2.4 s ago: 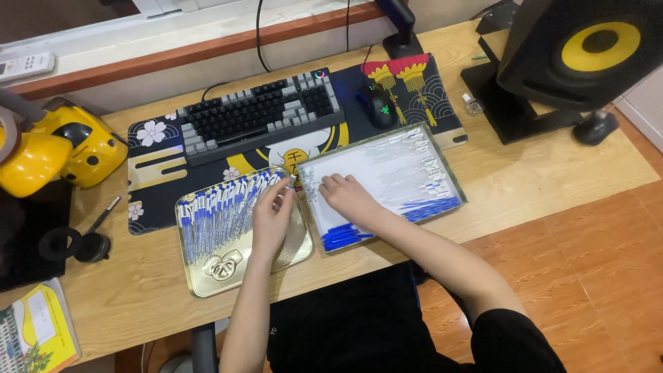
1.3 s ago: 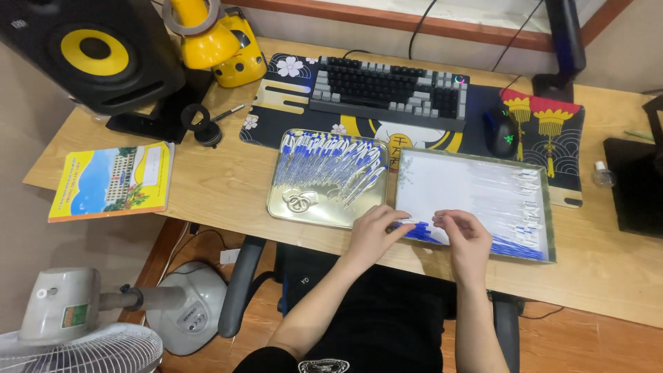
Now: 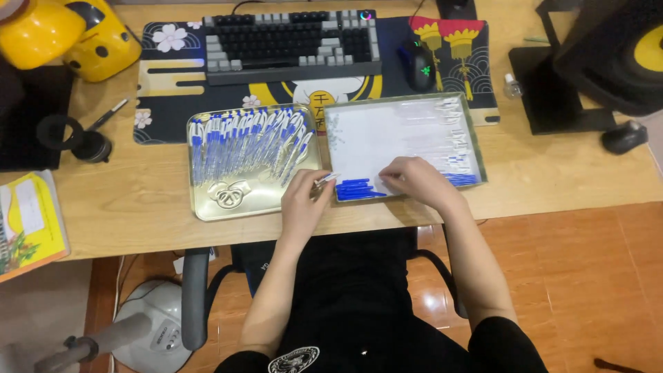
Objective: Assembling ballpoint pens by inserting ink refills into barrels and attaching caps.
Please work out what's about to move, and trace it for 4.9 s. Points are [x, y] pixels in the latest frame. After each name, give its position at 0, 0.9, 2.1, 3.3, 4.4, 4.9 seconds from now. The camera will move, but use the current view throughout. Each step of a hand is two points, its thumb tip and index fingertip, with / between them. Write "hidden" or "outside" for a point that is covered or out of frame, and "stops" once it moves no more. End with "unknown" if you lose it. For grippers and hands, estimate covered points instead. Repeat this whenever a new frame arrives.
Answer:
clear pen barrel with white clip: [322, 181] [321, 187] [329, 181] [321, 181] [333, 179] [339, 181]
left hand: [334, 183]/[330, 175] [334, 187]/[331, 176] [340, 184]/[336, 175] [335, 183]/[330, 173] [345, 180]/[343, 170] [341, 182]/[344, 174]
right hand: [388, 179]/[383, 174] [438, 170]/[438, 168] [359, 164]/[361, 156] [363, 186]/[361, 182] [357, 173]/[354, 166] [361, 175]/[353, 171]

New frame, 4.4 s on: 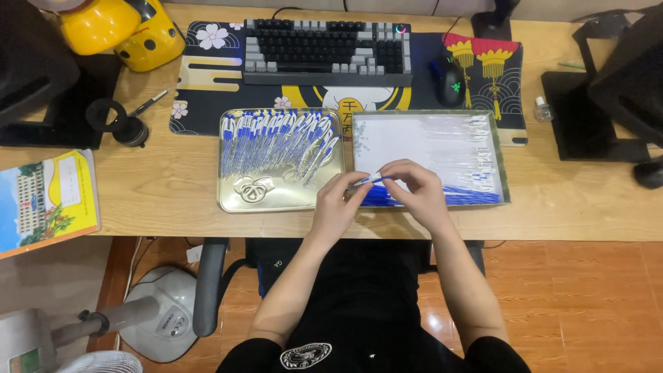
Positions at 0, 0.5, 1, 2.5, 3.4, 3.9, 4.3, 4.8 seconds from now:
clear pen barrel with white clip: [358, 183] [365, 186] [370, 186] [368, 186] [369, 194] [366, 180] [357, 177] [330, 171]
blue pen cap: [377, 179] [381, 182] [384, 184] [385, 182] [385, 179] [384, 178] [374, 174] [359, 170]
left hand: [371, 186]/[369, 176] [367, 187]/[371, 179] [367, 190]/[372, 182] [371, 192]/[375, 179] [377, 198]/[381, 170] [367, 185]/[365, 183] [363, 184]/[358, 172] [342, 167]/[329, 180]
right hand: [383, 180]/[382, 173] [387, 182]/[380, 177] [387, 184]/[383, 181] [430, 157]/[419, 132] [409, 189]/[400, 140] [421, 173]/[411, 135] [457, 138]/[447, 107] [470, 81]/[504, 62]

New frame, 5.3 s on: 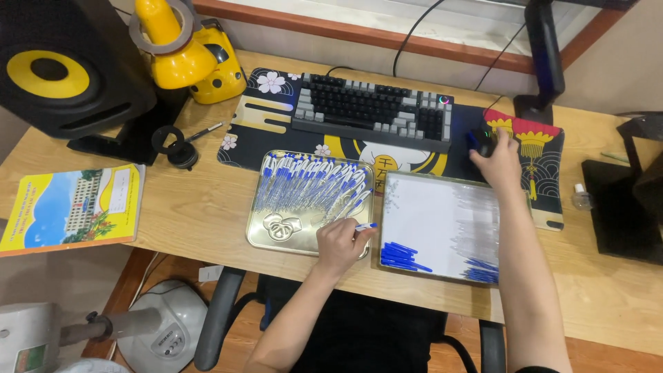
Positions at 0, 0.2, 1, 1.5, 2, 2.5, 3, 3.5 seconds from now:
clear pen barrel with white clip: [362, 228] [363, 228] [358, 230] [362, 236] [361, 229] [340, 183] hidden hidden
black computer mouse with green logo: [485, 143] [484, 145] [493, 151] [495, 153] [510, 162] stops
left hand: [375, 233]/[353, 241] [378, 230]/[355, 240] [375, 232]/[351, 243] [383, 240]/[353, 248] [376, 229]/[354, 242] [353, 187]/[345, 193] [395, 169]/[379, 183] [402, 186]/[401, 179]
right hand: [472, 152]/[499, 130] [474, 153]/[500, 127] [484, 158]/[498, 137] [487, 160]/[501, 138] [505, 166]/[529, 150] [506, 174]/[526, 161] [491, 200]/[489, 195] [458, 203]/[456, 198]

